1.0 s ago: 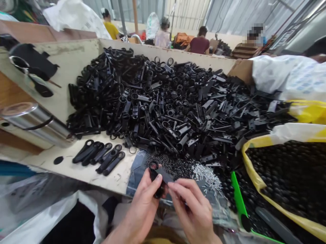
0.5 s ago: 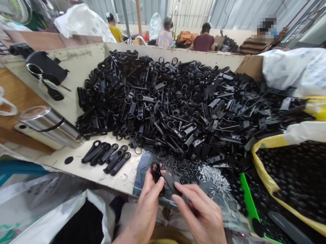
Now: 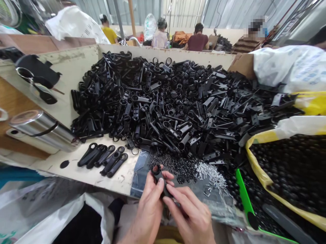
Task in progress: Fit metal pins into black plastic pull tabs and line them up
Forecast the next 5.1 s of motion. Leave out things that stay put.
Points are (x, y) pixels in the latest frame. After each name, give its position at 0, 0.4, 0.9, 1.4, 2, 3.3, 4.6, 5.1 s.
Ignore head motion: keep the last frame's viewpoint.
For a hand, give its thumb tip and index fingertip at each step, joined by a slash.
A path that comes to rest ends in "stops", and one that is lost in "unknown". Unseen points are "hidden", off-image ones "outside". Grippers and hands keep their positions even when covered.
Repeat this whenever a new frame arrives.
black ring-ended pull tab: (159, 181) (161, 179) (172, 197) (173, 193) (169, 189) (164, 189) (108, 155) (108, 155)
black ring-ended pull tab: hidden hidden hidden hidden hidden hidden (162, 152) (161, 141)
thin metal pick tool: hidden hidden (182, 191) (184, 188) (186, 185) (176, 186) (171, 135) (200, 114)
left hand: (162, 175)/(164, 171) (167, 178)/(166, 171) (169, 208)/(168, 189) (168, 202)/(175, 200) (164, 202)/(162, 190) (163, 197)/(166, 202) (161, 159)/(157, 144) (166, 140)/(163, 135)
right hand: (171, 199)/(166, 187) (169, 196)/(163, 187) (167, 197)/(171, 204) (173, 190)/(174, 193) (170, 186)/(171, 189) (159, 190)/(161, 186) (167, 136)/(169, 140) (200, 109)/(196, 107)

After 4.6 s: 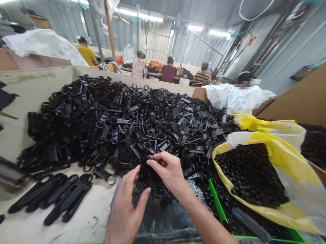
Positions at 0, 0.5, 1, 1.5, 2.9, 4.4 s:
black ring-ended pull tab: (143, 178) (142, 165) (151, 207) (151, 229) (153, 242) (134, 211)
thin metal pick tool: (152, 157) (175, 135) hidden hidden (170, 226) (185, 224)
left hand: (143, 186)/(137, 169) (147, 164)/(144, 158) (157, 190)/(160, 188) (159, 215)/(163, 209) outside/(159, 230) (135, 208)/(135, 211)
right hand: (148, 159)/(150, 162) (175, 130)/(172, 129) (172, 150)/(168, 149) (165, 217)/(155, 208) (158, 237)/(154, 225) (173, 217)/(167, 219)

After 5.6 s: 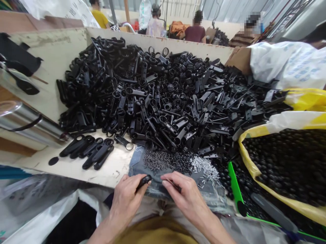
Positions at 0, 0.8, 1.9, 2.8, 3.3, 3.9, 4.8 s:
black ring-ended pull tab: (142, 183) (144, 190) (147, 185) (148, 183) (153, 187) (155, 189) (157, 186)
thin metal pick tool: (174, 185) (173, 183) (184, 177) (178, 185) (179, 191) (171, 193) (175, 194)
left hand: (147, 180)/(148, 182) (152, 185)/(150, 192) (162, 181)/(161, 190) (162, 177)/(157, 189) (166, 180)/(161, 190) (163, 201)/(163, 186) (159, 191)/(156, 179)
right hand: (165, 180)/(160, 182) (162, 178)/(161, 185) (171, 177)/(168, 181) (164, 181)/(162, 181) (168, 186)/(164, 184) (163, 187)/(160, 186) (164, 188)/(161, 196)

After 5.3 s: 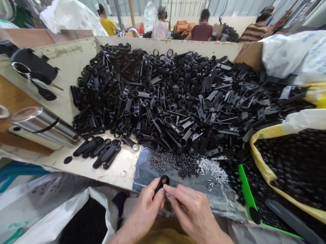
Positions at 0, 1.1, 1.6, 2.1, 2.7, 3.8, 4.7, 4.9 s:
black ring-ended pull tab: (160, 186) (160, 185) (160, 182) (160, 179) (153, 177) (159, 178) (161, 180) (161, 180)
flat black plastic cover strip: hidden hidden hidden hidden (173, 185) (163, 181) (165, 183) (166, 184)
left hand: (166, 188)/(169, 190) (167, 184)/(167, 183) unknown
right hand: (173, 196)/(165, 191) (180, 194)/(168, 185) (185, 205)/(185, 206) (226, 146)/(224, 148) (176, 193)/(172, 183) (172, 197)/(167, 187) (175, 198)/(168, 190) (175, 199)/(169, 190)

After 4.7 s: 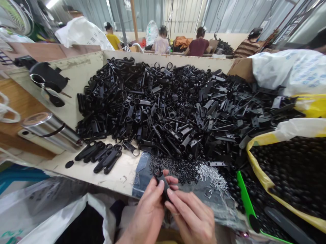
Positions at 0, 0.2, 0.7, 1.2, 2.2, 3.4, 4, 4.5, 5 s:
black ring-ended pull tab: (160, 184) (161, 184) (160, 181) (169, 192) (172, 194) (114, 163) (118, 162) stops
black ring-ended pull tab: (131, 148) (131, 148) (131, 148) (131, 148) (131, 148) hidden hidden (167, 198) (165, 201)
left hand: (162, 179)/(167, 174) (161, 178)/(166, 174) (165, 180)/(167, 176) (169, 198)/(171, 186) (168, 200)/(171, 190) (115, 163)/(113, 158) (173, 211)/(176, 193) (174, 183)/(177, 180) (173, 189)/(177, 184)
right hand: (174, 202)/(168, 194) (174, 203)/(168, 194) (171, 200)/(163, 191) (170, 191)/(170, 189) (174, 194)/(170, 192) unknown

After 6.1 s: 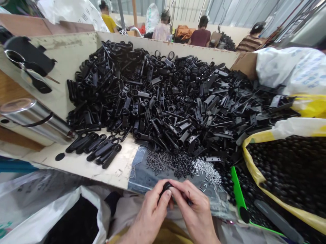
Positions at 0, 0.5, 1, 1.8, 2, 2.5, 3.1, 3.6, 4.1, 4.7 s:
black ring-ended pull tab: (165, 190) (154, 194) (149, 205) (150, 184) (155, 176) (149, 183) (147, 183) (151, 184) (153, 180) (149, 184)
thin metal pick tool: (186, 198) (179, 191) (174, 191) (197, 185) (202, 183) (180, 174) (186, 179) (190, 183) (193, 184) (183, 185)
left hand: (172, 189)/(176, 185) (156, 199)/(158, 178) (159, 196)/(154, 186) (157, 188)/(156, 182) (152, 176)/(154, 174) (157, 182)/(154, 190) (155, 181)/(152, 187) (159, 181)/(153, 191) (166, 179)/(162, 187) (164, 181)/(161, 189)
right hand: (174, 189)/(168, 180) (164, 188)/(159, 181) (160, 189)/(152, 180) (173, 185)/(167, 175) (186, 177)/(182, 178) (160, 176)/(160, 184) (165, 179)/(159, 181) (183, 177)/(180, 181) (175, 178)/(171, 183) (165, 182)/(163, 185)

